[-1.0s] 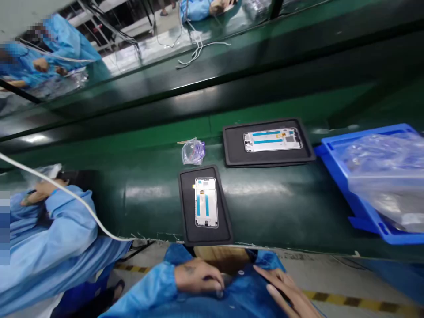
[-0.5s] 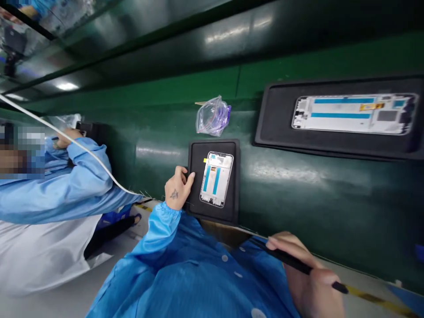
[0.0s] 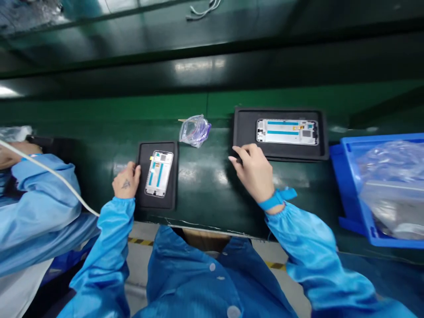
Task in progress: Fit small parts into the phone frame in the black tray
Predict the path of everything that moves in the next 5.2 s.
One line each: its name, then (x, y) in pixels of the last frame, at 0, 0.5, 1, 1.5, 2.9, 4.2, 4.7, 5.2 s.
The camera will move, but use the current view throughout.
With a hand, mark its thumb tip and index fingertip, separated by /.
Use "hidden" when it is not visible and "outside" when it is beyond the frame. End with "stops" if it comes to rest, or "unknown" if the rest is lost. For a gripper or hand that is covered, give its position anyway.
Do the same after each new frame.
black tray with phone frame: (157, 175) (137, 159) stops
black tray with phone frame: (281, 133) (286, 133) (263, 167) (205, 196) (216, 199) stops
clear plastic bag of purple parts: (195, 131) (195, 131) (197, 132) (183, 135) (177, 129) (195, 129) (191, 127) (189, 135)
black tweezers: (256, 190) (241, 155) (268, 241) hidden (218, 132) hidden hidden (301, 205)
left hand: (139, 168)/(135, 169) (167, 142)/(169, 131) (191, 135)/(196, 131) (180, 136)/(180, 137) (177, 129)/(181, 116) (195, 130)/(190, 129) (188, 129)/(183, 132) (187, 127)/(182, 131)
right hand: (233, 156)/(234, 150) (237, 153)/(242, 153) (265, 225)/(255, 218) (239, 233)/(235, 233) (203, 130)/(200, 134) (239, 197)/(226, 192) unknown

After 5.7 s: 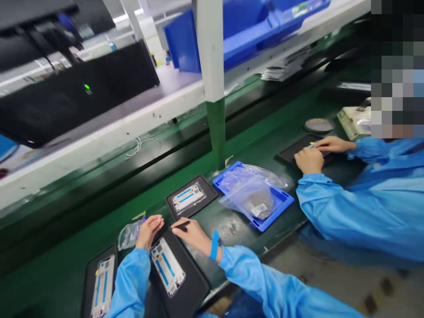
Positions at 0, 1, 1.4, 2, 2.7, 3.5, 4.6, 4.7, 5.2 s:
black tweezers: (180, 226) (180, 226) (160, 229) (163, 238) (170, 235) (158, 236) (152, 240) stops
left hand: (163, 219)/(161, 217) (142, 238)/(142, 240) (148, 226)/(148, 229) (149, 232)/(151, 234) (143, 233)/(145, 235) (146, 240)/(146, 242) (146, 249)/(147, 245) (147, 249)/(148, 245) (149, 250)/(147, 249)
right hand: (174, 229)/(172, 228) (170, 234)/(172, 235) (153, 234)/(154, 232) (159, 242)/(152, 237) (162, 239)/(160, 235) (151, 240)/(152, 236) (148, 248)/(151, 247) stops

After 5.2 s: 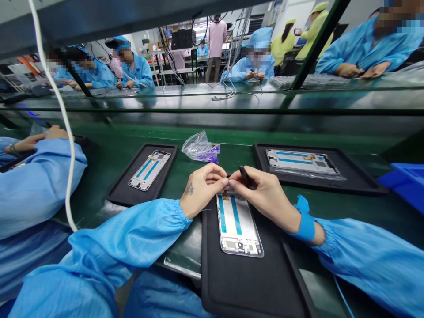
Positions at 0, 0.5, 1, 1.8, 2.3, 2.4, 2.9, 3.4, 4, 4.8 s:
black tweezers: (245, 177) (247, 175) (246, 173) (246, 168) (241, 180) (241, 180) (243, 181) (236, 184) (252, 156) (249, 170)
left hand: (230, 181)/(225, 178) (227, 180)/(224, 177) (228, 181)/(225, 178) (226, 178)/(225, 176) (227, 184)/(226, 186) (227, 184)/(226, 187) (232, 182)/(228, 183) (228, 186)/(230, 187) (223, 182)/(224, 185) (220, 180)/(221, 184)
right hand: (232, 180)/(232, 184) (230, 179)/(230, 182) (230, 178)/(229, 181) (232, 176)/(232, 180) (234, 181)/(236, 186) (234, 181)/(235, 185) (236, 180)/(235, 185) (236, 184)/(232, 187) (240, 165)/(235, 173) (236, 173)/(233, 174)

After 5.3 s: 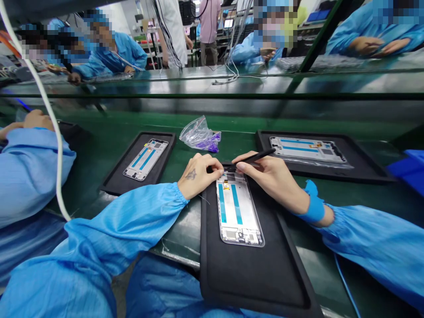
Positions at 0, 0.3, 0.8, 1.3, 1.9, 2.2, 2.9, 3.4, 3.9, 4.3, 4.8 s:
black tweezers: (251, 159) (251, 159) (246, 159) (242, 160) (239, 168) (248, 159) (246, 152) (243, 157) (243, 152) (243, 151) (243, 156)
left hand: (221, 170)/(221, 173) (222, 171)/(222, 174) (215, 164)/(220, 162) (214, 166)/(222, 168) stops
right hand: (237, 162)/(234, 166) (236, 162)/(234, 167) (234, 162)/(230, 164) (229, 165)/(227, 166) (230, 169)/(225, 168) (231, 164)/(230, 164) (227, 156)/(234, 165) (226, 161)/(228, 165) (225, 155)/(234, 165) (224, 156)/(233, 166) (227, 160)/(229, 164)

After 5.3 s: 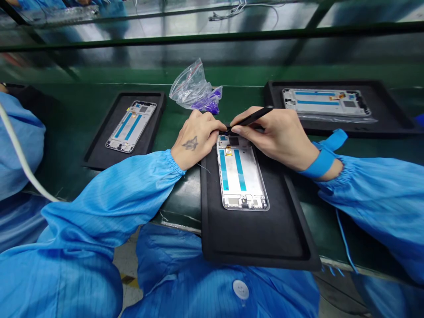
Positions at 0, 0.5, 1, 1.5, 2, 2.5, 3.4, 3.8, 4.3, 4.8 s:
black tweezers: (250, 119) (244, 128) (246, 130) (251, 122) (256, 113) (258, 109) (258, 113) (260, 112) (283, 96) (380, 94)
left hand: (216, 130)/(225, 130) (217, 130)/(226, 131) (216, 130)/(224, 130) (215, 130)/(224, 131) (215, 130)/(225, 130) (215, 130)/(224, 131) (216, 130)/(225, 131) (224, 131)/(225, 128) (279, 233)/(275, 235) (278, 239)/(276, 240)
right hand: (229, 128)/(231, 129) (233, 131)/(231, 132) (232, 135)/(231, 134) (231, 129)/(231, 128) (233, 121)/(234, 123) (235, 120)/(236, 124) (233, 121)/(235, 123) (243, 114)/(237, 123) (259, 94)/(256, 104) (366, 96)/(313, 101)

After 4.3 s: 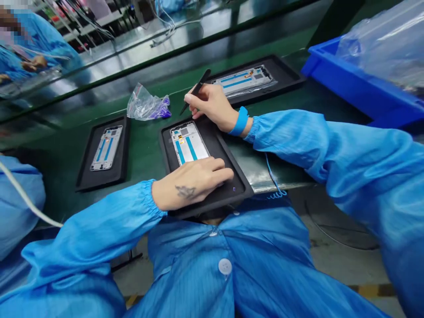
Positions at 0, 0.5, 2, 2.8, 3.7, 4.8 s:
black tweezers: (196, 90) (227, 74) (218, 110) (216, 102) (185, 108) (189, 115)
left hand: (222, 179)/(226, 184) (230, 186)/(229, 187) (200, 124)/(196, 130) (195, 124)/(198, 126) (176, 127)/(180, 127) (174, 127)/(179, 128)
right hand: (178, 94)/(186, 101) (208, 80)/(209, 87) (200, 119)/(196, 116) (201, 109)/(204, 114) (174, 118)/(178, 120) (179, 124)/(177, 123)

